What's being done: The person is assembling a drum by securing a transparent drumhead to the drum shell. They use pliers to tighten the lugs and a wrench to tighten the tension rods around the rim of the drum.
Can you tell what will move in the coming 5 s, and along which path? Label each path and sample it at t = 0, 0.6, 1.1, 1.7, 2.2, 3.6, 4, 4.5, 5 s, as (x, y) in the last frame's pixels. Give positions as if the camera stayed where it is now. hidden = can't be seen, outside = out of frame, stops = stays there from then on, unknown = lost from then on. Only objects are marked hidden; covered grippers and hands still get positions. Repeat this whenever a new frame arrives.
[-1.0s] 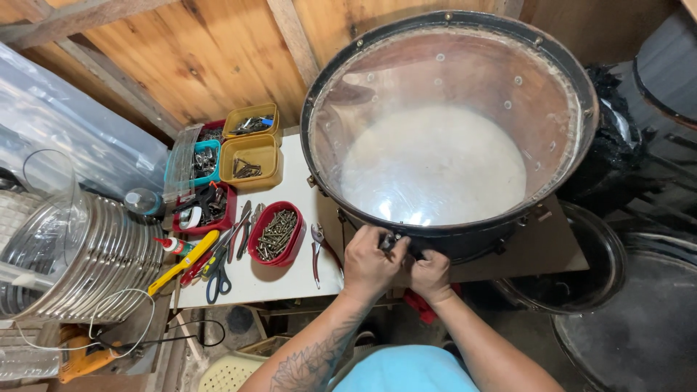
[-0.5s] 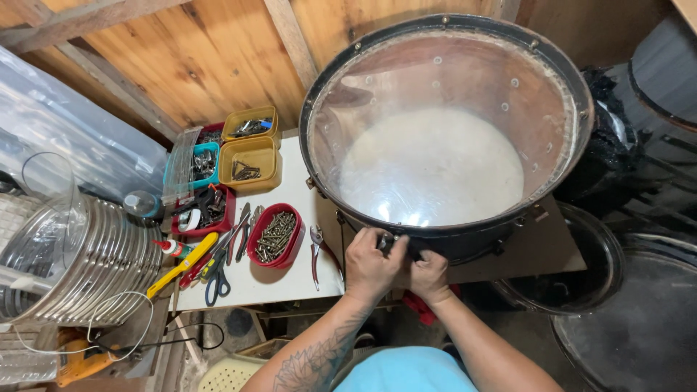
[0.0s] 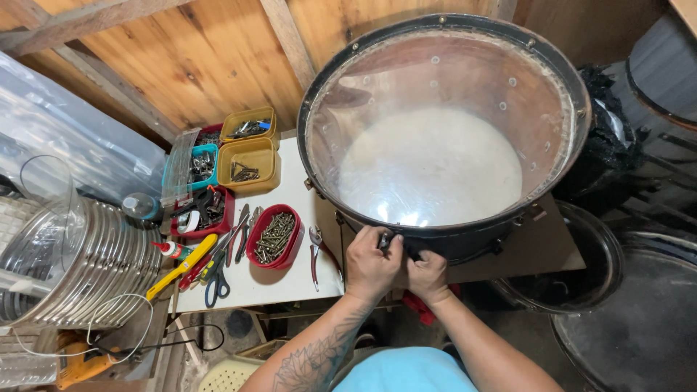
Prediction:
black drum with clear drumhead: (442, 135) (440, 135) (431, 139) (427, 140) (433, 139) (439, 135) stops
metal tension rod with lug: (384, 242) (381, 243) (381, 247) (378, 246) (383, 245) (394, 252) (394, 251) (395, 252) (399, 253)

